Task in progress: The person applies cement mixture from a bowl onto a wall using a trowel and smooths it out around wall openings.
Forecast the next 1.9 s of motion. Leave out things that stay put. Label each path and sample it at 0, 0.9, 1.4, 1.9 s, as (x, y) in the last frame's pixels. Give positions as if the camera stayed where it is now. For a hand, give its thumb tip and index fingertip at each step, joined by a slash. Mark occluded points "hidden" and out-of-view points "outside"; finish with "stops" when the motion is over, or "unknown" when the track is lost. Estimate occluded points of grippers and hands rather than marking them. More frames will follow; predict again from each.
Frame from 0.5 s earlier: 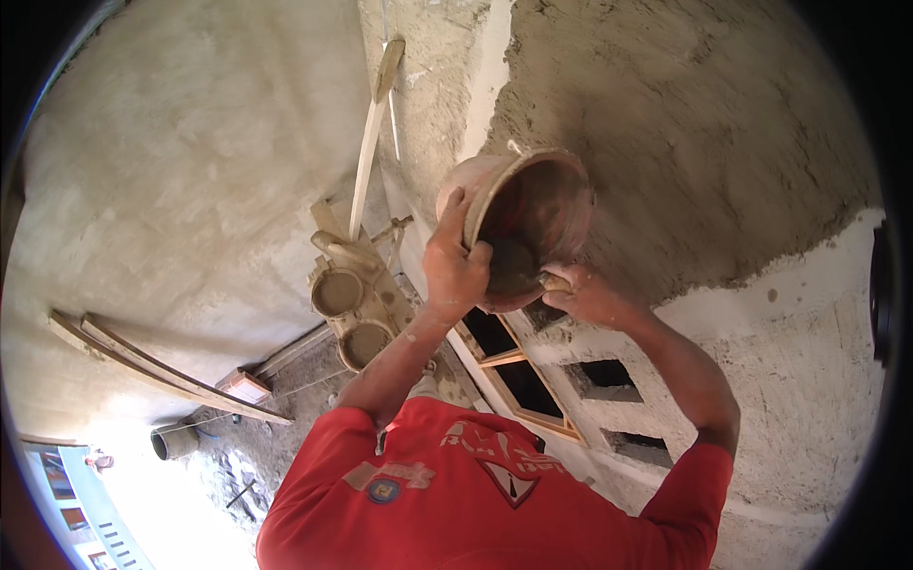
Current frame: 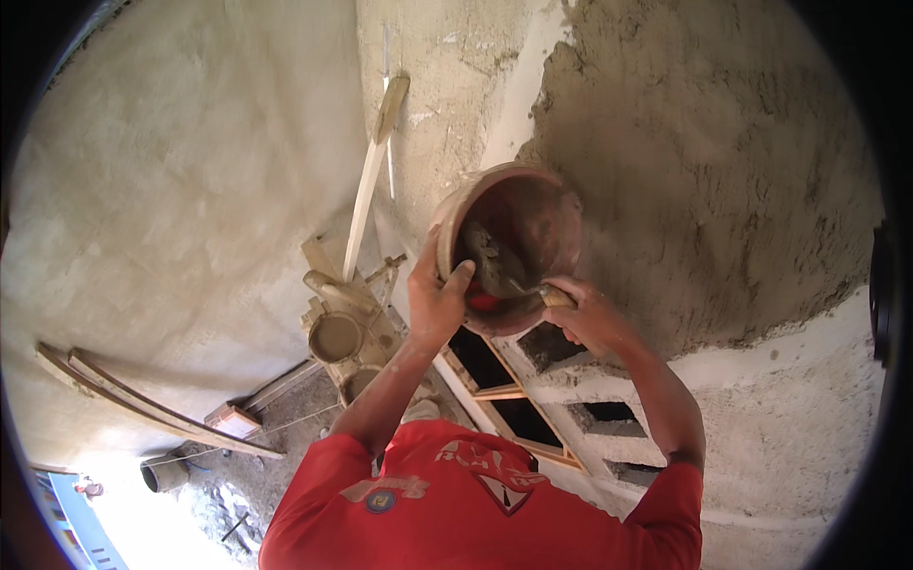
reddish plastic cement bucket: (509, 248) (455, 207) (448, 232) (446, 255)
metal trowel with wooden handle: (519, 285) outside (792, 40) outside
left hand: (466, 267)/(445, 228) (406, 234)/(396, 206) (404, 254)/(400, 224) (406, 273)/(401, 243)
right hand: (546, 319)/(542, 287) (752, 88)/(712, 19) unknown

